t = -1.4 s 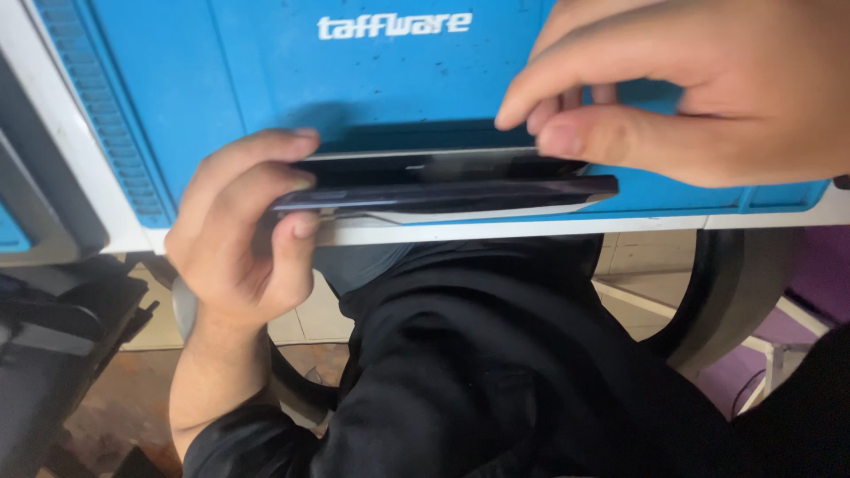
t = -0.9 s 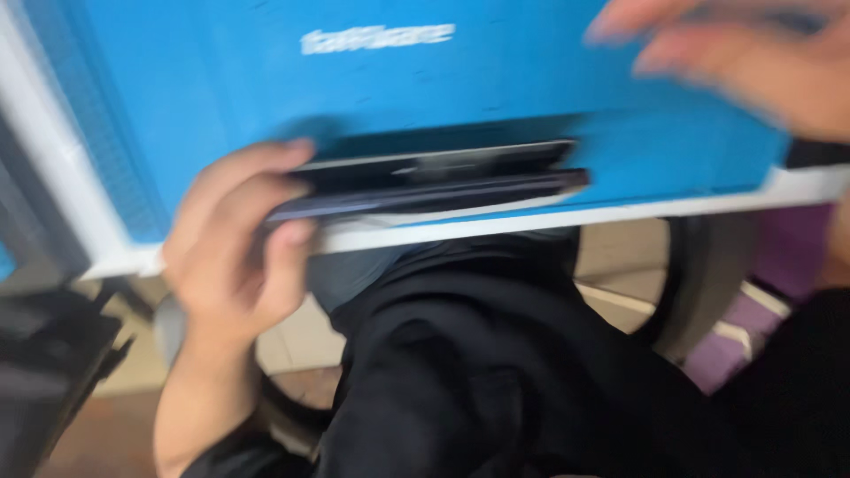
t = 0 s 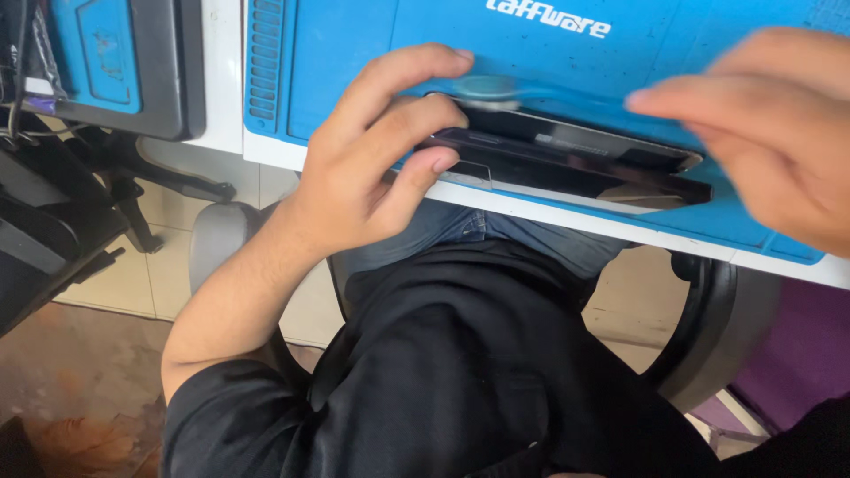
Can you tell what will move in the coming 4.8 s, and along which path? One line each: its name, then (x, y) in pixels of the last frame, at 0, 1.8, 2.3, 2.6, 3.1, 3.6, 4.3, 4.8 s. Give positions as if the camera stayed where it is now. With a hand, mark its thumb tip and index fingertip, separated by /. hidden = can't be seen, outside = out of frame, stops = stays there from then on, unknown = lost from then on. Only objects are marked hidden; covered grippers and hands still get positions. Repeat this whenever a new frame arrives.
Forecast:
black smartphone with loose screen: (564, 159) (244, 131) (287, 19) (516, 91) (626, 185) (535, 135) (522, 123) (496, 151)
blue toothbrush: (624, 106) hidden outside stops
left hand: (456, 147)/(455, 116) (40, 137)/(57, 107) (45, 103)/(34, 41) (346, 62)/(347, 29) (487, 35)/outside (477, 107)/outside (447, 139)/outside (411, 191)/(608, 5)

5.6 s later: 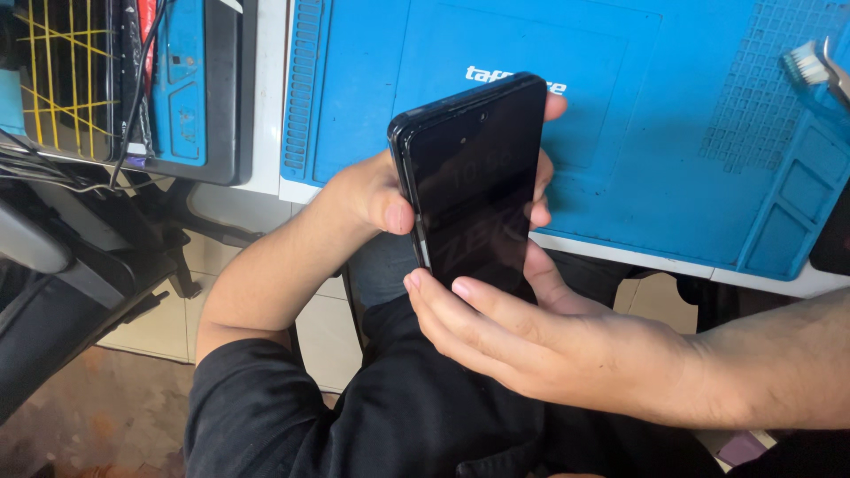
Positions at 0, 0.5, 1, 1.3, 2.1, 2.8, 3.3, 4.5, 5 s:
black smartphone with loose screen: (469, 197) (498, 136) (607, 138) (592, 159) (573, 174) (543, 160) (532, 136) (532, 131) (542, 132)
left hand: (399, 221)/(554, 104) (456, 123)/(531, 90) (529, 221)/(480, 50) (555, 202)/(534, 82) (546, 199)/(542, 103) (520, 161)/(560, 127) (498, 141)/(555, 111) (479, 146)/(547, 98) (500, 140)/(537, 99)
right hand: (551, 239)/(433, 279) (520, 278)/(483, 282) (633, 224)/(574, 84) (626, 238)/(577, 105) (604, 253)/(612, 131) (693, 235)/(635, 108) (657, 154)/(631, 142) (658, 147)/(639, 127) (682, 145)/(689, 82)

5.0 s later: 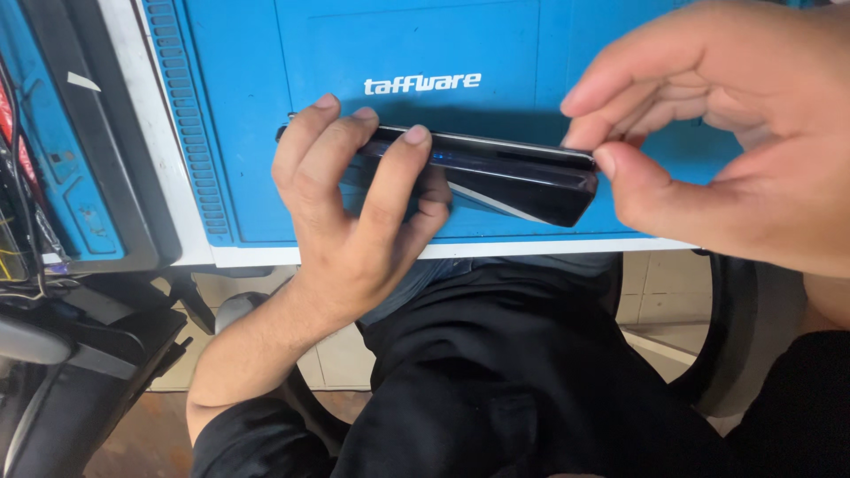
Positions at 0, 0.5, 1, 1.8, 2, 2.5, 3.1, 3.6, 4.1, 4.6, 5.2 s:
black smartphone with loose screen: (441, 167) (436, 167) (437, 169) (440, 169) (435, 168) (440, 168) (487, 193) (523, 185) (544, 213) (534, 203) (495, 192)
left hand: (415, 165)/(422, 136) (402, 181)/(439, 139) (411, 177)/(444, 136) (414, 180)/(449, 133) (404, 181)/(449, 132) (403, 177)/(430, 132) (450, 190)/(408, 154) (493, 203)/(429, 148) (521, 215)/(448, 169) (528, 212)/(449, 171) (487, 196)/(446, 185)
right hand: (599, 151)/(585, 84) (598, 146)/(579, 71) (586, 145)/(584, 77) (581, 141)/(588, 93) (584, 139)/(598, 90) (593, 123)/(600, 82) (622, 145)/(704, 48) (664, 155)/(762, 51) (661, 142)/(747, 22) (676, 145)/(758, 42) (663, 158)/(754, 54)

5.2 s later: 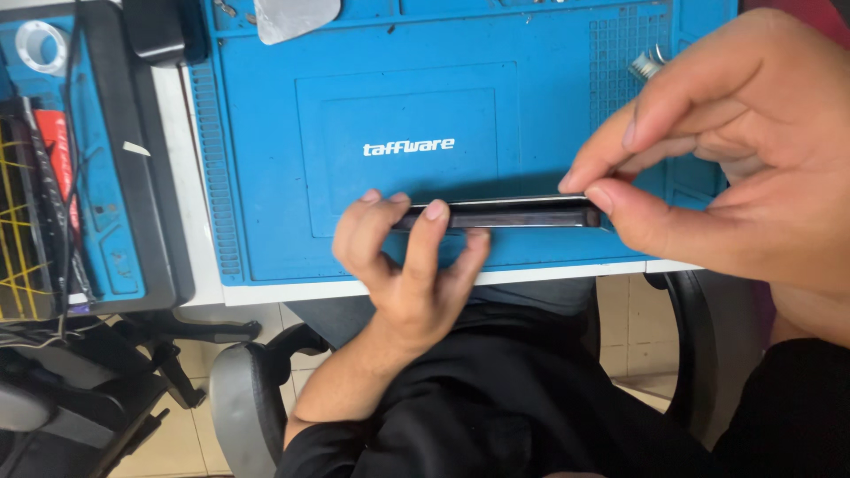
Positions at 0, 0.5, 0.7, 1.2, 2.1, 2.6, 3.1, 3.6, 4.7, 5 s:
black smartphone with loose screen: (481, 212) (473, 209) (471, 211) (445, 204) (447, 207) (447, 205) (447, 205) (444, 209) stops
left hand: (474, 223)/(441, 209) (451, 218)/(439, 199) (452, 218)/(446, 198) (438, 218)/(439, 192) (437, 223)/(438, 195) (438, 224)/(439, 199) (436, 227)/(439, 200) (430, 226)/(434, 201) (432, 232)/(434, 213) (428, 228)/(431, 207)
right hand: (602, 177)/(642, 102) (603, 182)/(631, 122) (604, 181)/(629, 122) (585, 187)/(600, 134) (594, 179)/(608, 124) (583, 182)/(603, 134) (584, 183)/(603, 130) (585, 180)/(604, 130) (571, 187)/(601, 137) (575, 189)/(607, 135)

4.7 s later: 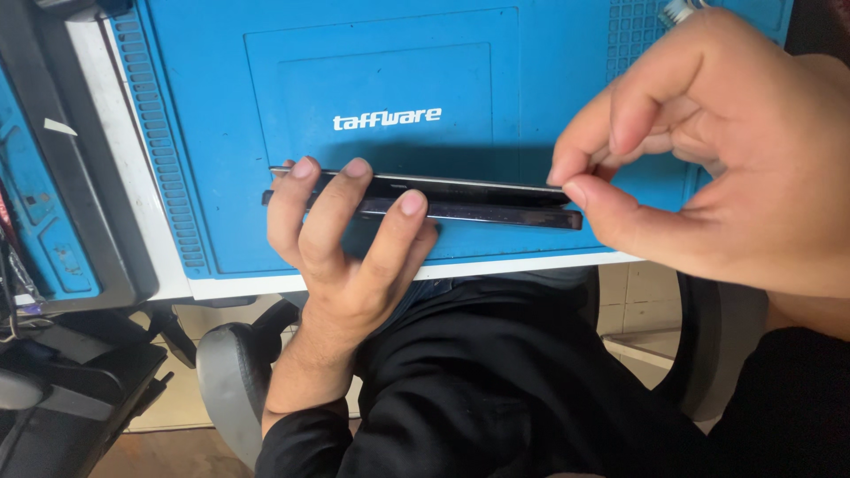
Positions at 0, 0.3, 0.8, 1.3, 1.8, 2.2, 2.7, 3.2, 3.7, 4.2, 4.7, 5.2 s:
left hand: (422, 218)/(422, 203) (417, 214)/(419, 197) (410, 209)/(412, 192) (412, 209)/(419, 191) (398, 206)/(402, 190) (406, 209)/(389, 183) (410, 209)/(411, 194) (414, 216)/(413, 199) (419, 215)/(428, 204) (417, 213)/(437, 200) (419, 217)/(430, 202) (426, 217)/(438, 205)
right hand: (578, 177)/(618, 122) (582, 179)/(625, 120) (578, 162)/(567, 128) (577, 173)/(560, 142) (576, 172)/(599, 129) (585, 171)/(558, 142) (570, 197)/(557, 171) (586, 188)/(595, 180) (570, 173)/(566, 166) (571, 177)/(554, 165) (606, 172)/(560, 170) (588, 198)/(569, 174)

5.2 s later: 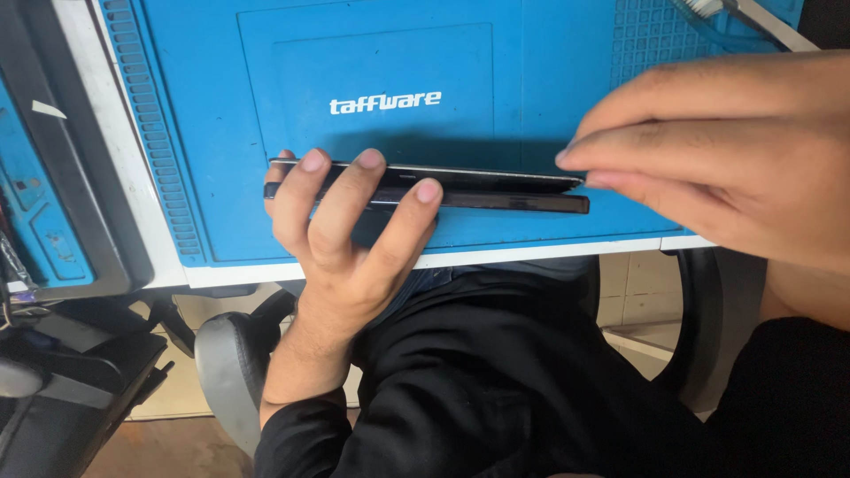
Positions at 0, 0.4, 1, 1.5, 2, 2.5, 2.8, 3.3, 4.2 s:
black smartphone with loose screen: (429, 189) (432, 183) (427, 197) (429, 209) (422, 187) (424, 185) (423, 187) (421, 188) (430, 189)
left hand: (425, 206)/(438, 193) (424, 206)/(444, 189) (409, 199)/(410, 184) (417, 208)/(400, 195) (421, 207)/(437, 192) (418, 200)/(434, 190) (413, 201)/(422, 184) (416, 202)/(431, 189) (423, 207)/(442, 193)
right hand: (593, 185)/(574, 161) (582, 183)/(584, 164) (582, 178)/(595, 181) (574, 199)/(609, 203) (570, 167)/(563, 156) (579, 173)/(554, 159) (570, 168)/(550, 151) (577, 171)/(576, 145) (586, 177)/(581, 168)

